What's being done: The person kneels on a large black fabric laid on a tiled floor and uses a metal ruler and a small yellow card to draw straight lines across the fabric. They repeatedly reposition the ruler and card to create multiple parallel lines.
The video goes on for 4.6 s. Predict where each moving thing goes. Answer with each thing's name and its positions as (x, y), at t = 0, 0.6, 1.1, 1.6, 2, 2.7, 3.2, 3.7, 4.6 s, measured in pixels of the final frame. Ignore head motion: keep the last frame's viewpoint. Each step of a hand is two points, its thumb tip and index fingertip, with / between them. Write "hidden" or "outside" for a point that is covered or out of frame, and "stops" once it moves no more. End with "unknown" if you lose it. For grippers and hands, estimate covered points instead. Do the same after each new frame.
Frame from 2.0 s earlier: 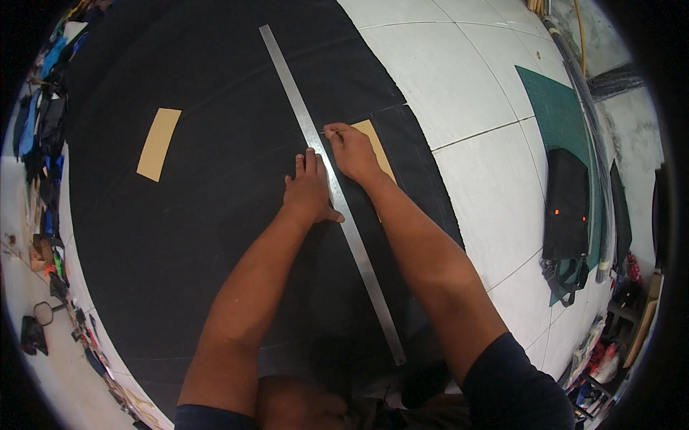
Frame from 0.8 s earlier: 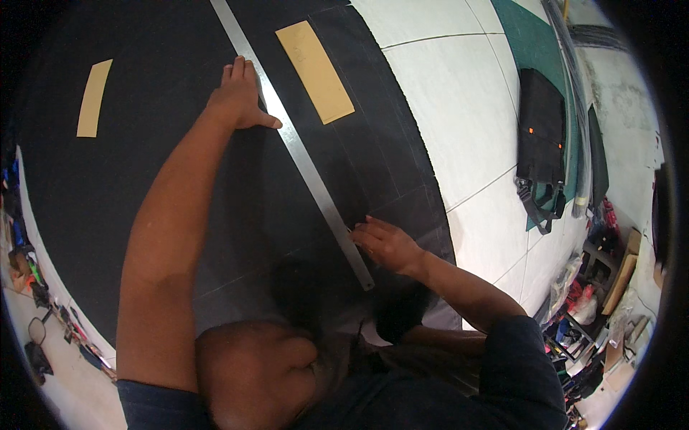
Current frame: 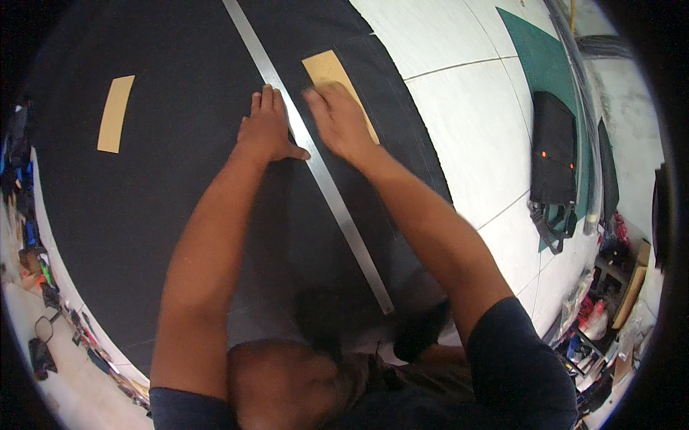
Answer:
long metal ruler: (303, 138) (295, 147) (278, 146) stops
wide yellow card: (115, 114) (115, 114) (115, 114) (115, 114) (115, 114) (172, 174) (182, 220) (208, 217) (364, 220)
small marking pencil: (306, 95) (366, 279) (377, 165) (411, 184) (457, 217) (450, 223) (439, 199) (423, 213) (414, 227)
left hand: (301, 158)/(274, 89) (287, 159)/(264, 89) (275, 168)/(250, 99) (177, 115)/(147, 105) (158, 134)/(127, 133) (189, 195)/(173, 197) (190, 252)/(161, 249) (215, 252)/(214, 244) (331, 232)/(322, 225)
right hand: (314, 99)/(311, 95) (365, 292)/(368, 271) (372, 174)/(384, 181) (404, 185)/(412, 177) (450, 213)/(451, 211) (441, 216)/(443, 212) (430, 196)/(430, 193) (411, 210)/(411, 206) (401, 230)/(403, 226)

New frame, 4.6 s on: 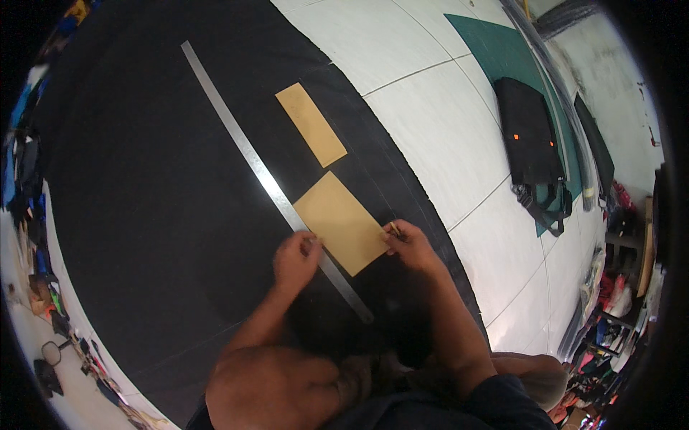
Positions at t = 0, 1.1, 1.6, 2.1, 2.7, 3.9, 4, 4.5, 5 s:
long metal ruler: (267, 181) (267, 181) (267, 181) (267, 181) (267, 181) (261, 159) stops
narrow yellow card: (311, 124) (311, 124) (311, 124) (311, 124) (311, 124) (308, 128) (305, 129) (273, 149) (270, 151)
wide yellow card: (341, 223) (340, 111) (341, 112) (340, 113) (411, 150) stops
small marking pencil: (395, 229) (394, 114) (395, 115) (393, 116) (454, 174) (315, 92) (313, 91) (281, 112) (274, 119)
left hand: (317, 242)/(309, 238) (269, 219)/(257, 209) (269, 219)/(257, 209) (269, 219)/(256, 210) (271, 216)/(253, 203) (275, 174)/(248, 145) (275, 175)/(247, 145) (268, 174)/(247, 147) (256, 167)/(245, 150)
right hand: (383, 233)/(385, 230) (378, 117)/(383, 119) (378, 118)/(382, 120) (377, 119)/(382, 120) (438, 170)/(439, 172) (294, 107)/(320, 92) (294, 107)/(317, 93) (271, 123)/(279, 117) (266, 128)/(275, 121)

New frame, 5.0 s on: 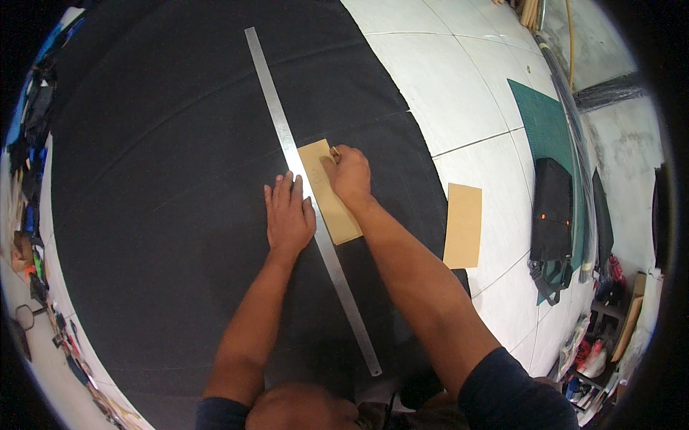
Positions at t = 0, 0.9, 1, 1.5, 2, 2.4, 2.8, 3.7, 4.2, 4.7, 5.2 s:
long metal ruler: (305, 191) (312, 212) (314, 217) (315, 226) (313, 227) (314, 208) (316, 206) (317, 227) (317, 227) (313, 220) (315, 221)
narrow yellow card: (329, 191) (391, 312) (394, 339) (381, 344) (380, 340) (390, 339) (392, 337) (382, 339) (381, 340) (381, 339) (417, 313)
small marking pencil: (335, 153) (406, 279) (405, 314) (391, 324) (391, 323) (403, 322) (406, 319) (394, 325) (392, 325) (395, 324) (432, 296)
left hand: (306, 201)/(297, 178) (311, 205)/(294, 169) (312, 220)/(292, 168) (310, 243)/(291, 168) (309, 241)/(289, 168) (323, 241)/(302, 169) (325, 239)/(303, 171) (312, 243)/(291, 171) stops
right hand: (325, 160)/(335, 154) (387, 280)/(390, 273) (391, 313)/(395, 305) (383, 323)/(387, 316) (384, 322)/(388, 314) (393, 320)/(398, 313) (394, 318)/(399, 310) (384, 324)/(390, 316) (384, 325)/(388, 315) (385, 324)/(390, 316) (424, 291)/(427, 287)

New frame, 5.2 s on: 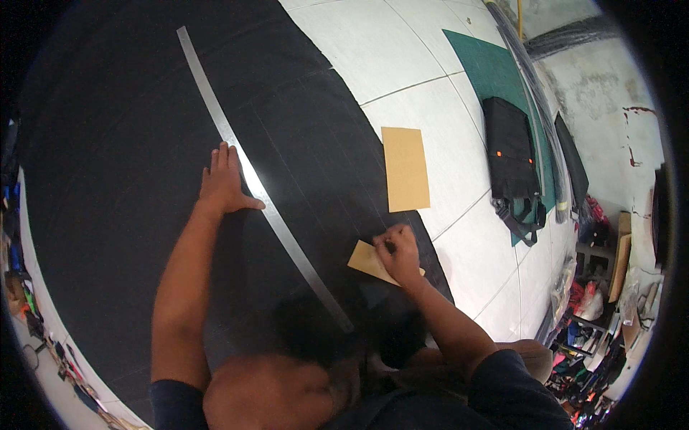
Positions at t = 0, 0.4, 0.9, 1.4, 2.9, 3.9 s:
long metal ruler: (254, 183) (255, 172) (252, 167) (253, 168) (253, 176) (256, 182)
small marking pencil: (388, 243) (276, 136) (234, 114) (236, 119) (237, 127) hidden
left hand: (259, 211)/(231, 146) (264, 212)/(235, 149) (266, 215)/(236, 152) (265, 213)/(236, 151) (261, 213)/(234, 150) (259, 229)/(231, 186)
right hand: (378, 238)/(381, 235) (285, 133)/(282, 136) (235, 113)/(235, 110) (238, 124)/(238, 120) (240, 135)/(240, 132) (330, 298)/(339, 285)

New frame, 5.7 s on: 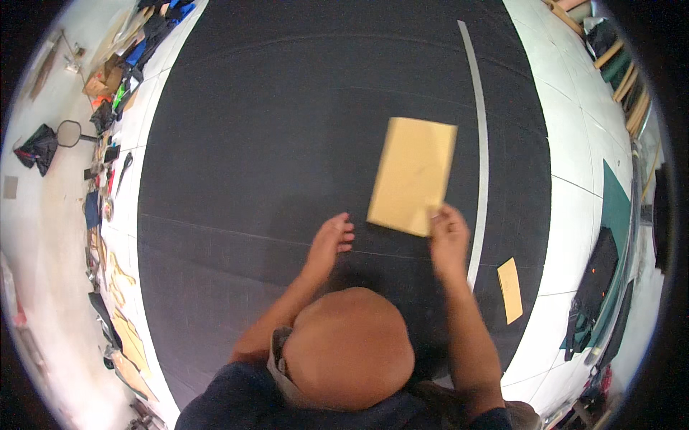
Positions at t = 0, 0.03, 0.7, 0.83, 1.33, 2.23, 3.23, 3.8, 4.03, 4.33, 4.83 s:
wide yellow card: (411, 176) (392, 180) (301, 197) (304, 197) (277, 186) (230, 186) (207, 192) (186, 191) (184, 191) (181, 190) (164, 188)
small marking pencil: hidden hidden (466, 245) (501, 257) (508, 271) (533, 274) (539, 273) (527, 266) (525, 267) (521, 262) hidden
left hand: (351, 231)/(353, 225) (340, 227)/(343, 221) (284, 223)/(284, 222) (287, 223)/(286, 222) (260, 214)/(263, 214) (219, 210)/(222, 210) (230, 229)/(215, 224) (203, 221)/(191, 220) (199, 222)/(187, 220) (199, 220)/(187, 219) (175, 216)/(166, 216)
right hand: (441, 210)/(440, 207) (420, 217)/(419, 212) (460, 249)/(462, 237) (494, 260)/(496, 249) (508, 277)/(508, 266) (526, 275)/(529, 269) (531, 270)/(534, 265) (520, 271)/(525, 261) (518, 273)/(524, 263) (515, 269)/(519, 259) (504, 277)/(510, 266)

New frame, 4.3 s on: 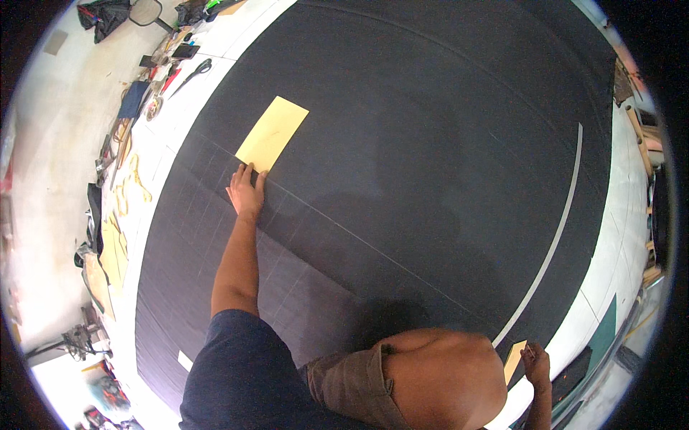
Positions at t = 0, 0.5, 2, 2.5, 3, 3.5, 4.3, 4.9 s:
long metal ruler: (561, 232) (561, 232) (561, 232) (526, 256) (510, 238) (517, 237) (527, 234) (526, 234)
narrow yellow card: (514, 361) (514, 361) (507, 366) (505, 364) (505, 364) (514, 342) (535, 240) (536, 240)
wide yellow card: (271, 134) (243, 119) (349, 168) stops
small marking pencil: (530, 350) hidden hidden hidden (514, 354) (522, 346) (557, 225) (557, 226)
left hand: (266, 173)/(250, 164) (236, 153)/(223, 147) (518, 207)/(521, 179) (523, 258)/(539, 222) (523, 244)/(541, 203) unknown
right hand: (523, 354)/(529, 347) (515, 358)/(521, 351) (509, 344)/(520, 347) (462, 339)/(474, 337) (504, 349)/(523, 349) (523, 340)/(526, 343) (551, 223)/(554, 227) (551, 223)/(552, 226)

